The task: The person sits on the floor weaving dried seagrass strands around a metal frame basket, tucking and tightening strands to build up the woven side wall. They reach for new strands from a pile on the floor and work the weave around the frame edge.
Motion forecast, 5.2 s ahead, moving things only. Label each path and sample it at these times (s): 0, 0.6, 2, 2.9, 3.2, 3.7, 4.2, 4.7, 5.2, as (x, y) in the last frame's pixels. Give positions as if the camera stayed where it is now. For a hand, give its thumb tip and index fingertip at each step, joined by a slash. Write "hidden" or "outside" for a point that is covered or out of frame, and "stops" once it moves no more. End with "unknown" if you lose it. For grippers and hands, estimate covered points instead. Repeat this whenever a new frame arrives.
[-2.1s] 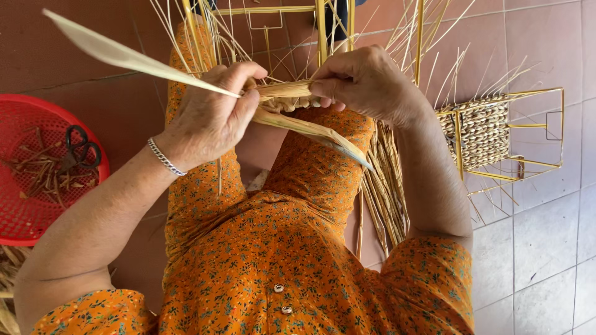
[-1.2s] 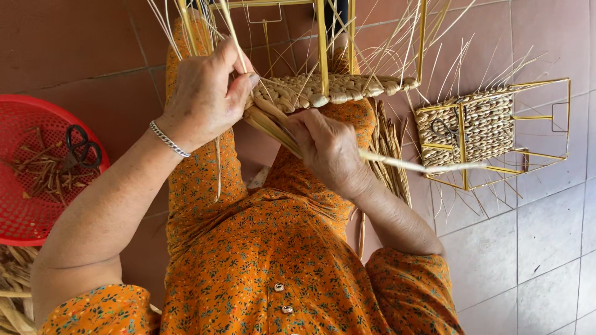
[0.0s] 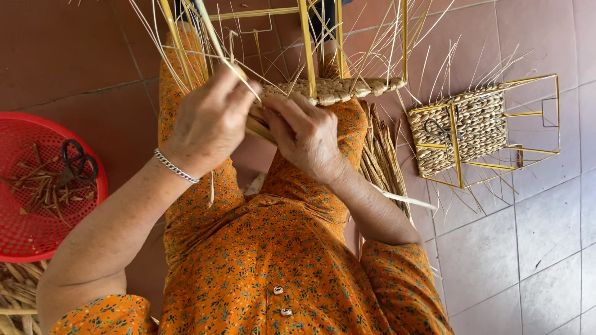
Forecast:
thick flat seagrass weaving strands: (268, 128) (284, 138) (304, 119) (297, 101) (298, 103) (302, 108) (289, 126) (293, 125) (295, 123)
left hand: (249, 87)/(259, 79) (259, 92)/(258, 94) (248, 122)/(276, 94) (264, 103)/(276, 85) (271, 116)/(261, 111) (272, 111)/(250, 120) (268, 92)/(255, 87) (274, 88)/(278, 71) (264, 80)/(268, 73)
right hand: (271, 112)/(269, 102) (286, 97)/(278, 72) (293, 104)/(289, 93) (299, 97)/(297, 86) (288, 107)/(299, 85) (277, 93)/(295, 86) (294, 115)/(304, 117) (293, 82)/(296, 82) (300, 90)/(303, 85)

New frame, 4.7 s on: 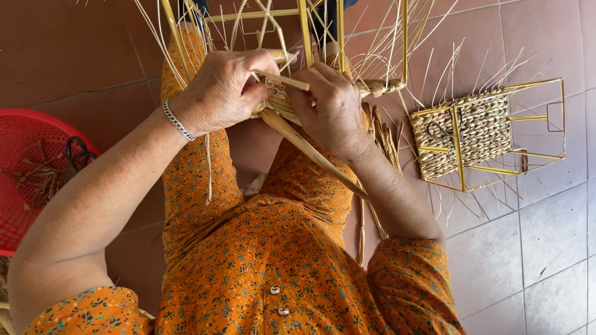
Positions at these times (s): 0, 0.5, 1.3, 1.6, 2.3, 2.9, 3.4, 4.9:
gold wire basket frame with woven seagrass base: (287, 58) (288, 61) (290, 62) (286, 57) (289, 57) (284, 62) (279, 67) (278, 66)
thick flat seagrass weaving strands: (293, 126) (296, 124) (311, 120) (314, 82) (283, 80) (302, 103) (301, 114) (315, 99)
left hand: (276, 88)/(279, 71) (266, 80)/(269, 73) (268, 120)/(292, 82) (280, 101)/(292, 85) (267, 100)/(268, 85) (282, 96)/(273, 92) (264, 87)/(253, 89) (246, 95)/(224, 96)
right hand: (295, 82)/(297, 83) (302, 91)/(305, 86) (334, 129)/(340, 122) (317, 71)/(332, 63) (293, 80)/(295, 74) (296, 84)/(301, 75) (295, 101)/(313, 102) (319, 85)/(330, 85)

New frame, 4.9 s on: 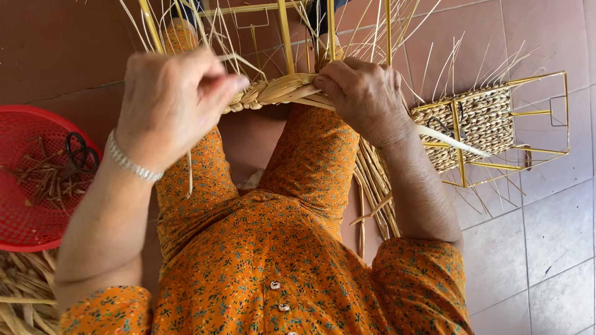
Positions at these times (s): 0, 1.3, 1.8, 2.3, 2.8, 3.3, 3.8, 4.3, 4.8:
gold wire basket frame with woven seagrass base: (275, 61) (273, 48) (274, 49) (271, 41) (266, 42) (269, 44) (270, 55) (280, 45) (289, 35)
thick flat seagrass weaving strands: (312, 93) (343, 80) (361, 85) (334, 54) (278, 26) (305, 67) (323, 84) (344, 89) (358, 96)
left hand: (242, 89)/(220, 89) (268, 76)/(269, 74) (284, 85)/(277, 73) (283, 79)/(279, 55) (269, 52)/(254, 37) (297, 94)/(275, 60) (279, 101)/(281, 74) (274, 112)/(281, 91) (169, 12)/(187, 9)
right hand: (315, 79)/(327, 79) (280, 98)/(285, 99) (317, 85)/(317, 72) (291, 90)/(292, 77) (296, 46)/(286, 44) (287, 39)/(279, 26) (333, 96)/(347, 61) (396, 78)/(405, 35) (437, 73)/(427, 60)

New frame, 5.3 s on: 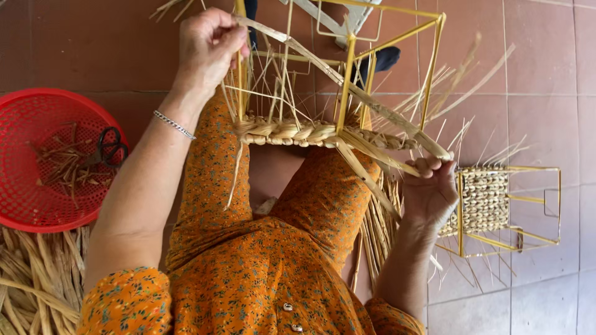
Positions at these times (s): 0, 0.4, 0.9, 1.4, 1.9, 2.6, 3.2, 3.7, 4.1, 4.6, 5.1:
gold wire basket frame with woven seagrass base: (331, 88) (317, 92) (310, 91) (301, 87) (287, 76) (293, 133) (288, 123) stops
thick flat seagrass weaving strands: (382, 156) (367, 168) (374, 164) (355, 155) (338, 154) (322, 204) (311, 192) (315, 177) (308, 185) (309, 192) (314, 197)
left hand: (242, 24)/(245, 29) (229, 24)/(232, 35) (317, 85)/(311, 87) (312, 85)/(313, 73) (292, 64)/(294, 44) (308, 103)/(306, 94) (293, 102)/(294, 76) (260, 167)/(272, 150) (267, 158)/(283, 146) (274, 166)/(291, 157) (290, 167)/(294, 158)
right hand: (457, 161)/(449, 158) (449, 174)/(437, 182) (478, 207)/(466, 200) (442, 194)/(433, 201) (383, 113)/(387, 105) (373, 168)/(377, 170) (357, 159)/(362, 161) (321, 190)/(343, 182) (312, 201)/(316, 202) (319, 202)/(324, 203) (317, 195)/(319, 188)

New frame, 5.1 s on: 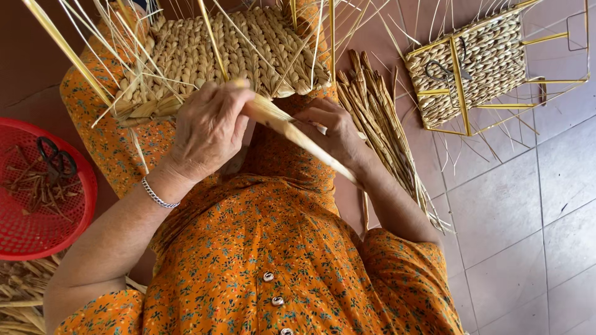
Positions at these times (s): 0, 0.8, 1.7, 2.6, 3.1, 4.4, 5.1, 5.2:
gold wire basket frame with woven seagrass base: (223, 54) (220, 48) (217, 43) (170, 40) (214, 51) outside (326, 34) (322, 39)
thick flat seagrass weaving strands: (289, 128) (246, 94) (195, 101) (179, 146) (270, 117) outside outside outside
bundle of dried seagrass stalks: (384, 138) (384, 138) (384, 138) (376, 156) (389, 165) stops
left hand: (249, 106)/(246, 95) (236, 76)/(225, 76) (166, 83)/(154, 68) (92, 98)/(85, 92) (242, 115)/(225, 73) (88, 31)/(96, 39) outside outside
right hand: (292, 125)/(293, 117) (270, 86)/(274, 69) (217, 107)/(222, 75) (339, 113)/(362, 101) (376, 90)/(381, 84) (385, 1)/outside (408, 9)/(407, 11) (404, 13)/(404, 13)

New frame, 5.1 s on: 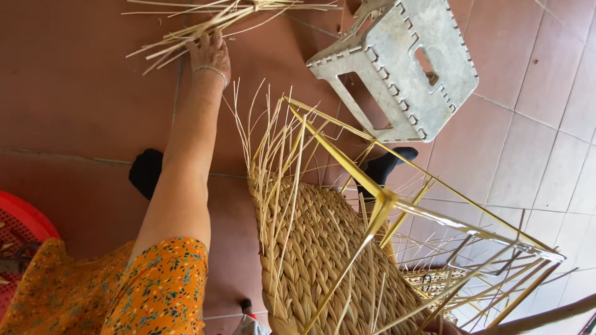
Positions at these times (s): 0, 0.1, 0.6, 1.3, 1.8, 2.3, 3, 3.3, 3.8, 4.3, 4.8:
gold wire basket frame with woven seagrass base: (363, 242) (358, 243) (350, 203) (316, 229) (314, 253) (299, 228) (305, 230) (310, 242) (302, 222) (297, 216) (302, 227)
thick flat seagrass weaving strands: (540, 318) (534, 319) (465, 236) (374, 257) (327, 272) (316, 273) (339, 255) (343, 255) (337, 281) (318, 275) (350, 295)
thin pale reed strip: hidden hidden (175, 1) (283, 329) outside (342, 223) (316, 216) (248, 226) (318, 208) (321, 208) (331, 206)
left hand: (225, 46)/(225, 16) (223, 63)/(225, 21) outside (286, 325)/(278, 310) (309, 317)/(309, 329) (315, 244)/(311, 246) (304, 249)/(309, 253) (303, 259)/(309, 262) (304, 241)/(301, 240) (306, 240)/(305, 236) (304, 233)/(306, 228)
right hand: (436, 298)/(428, 281) (432, 297)/(425, 280) (401, 261)/(404, 244) (355, 265)/(366, 253) (323, 272)/(338, 278) (304, 285)/(323, 283) (336, 272)/(344, 240) (336, 285)/(368, 253) (337, 268)/(350, 273) (331, 283)/(322, 271) (343, 287)/(357, 290)

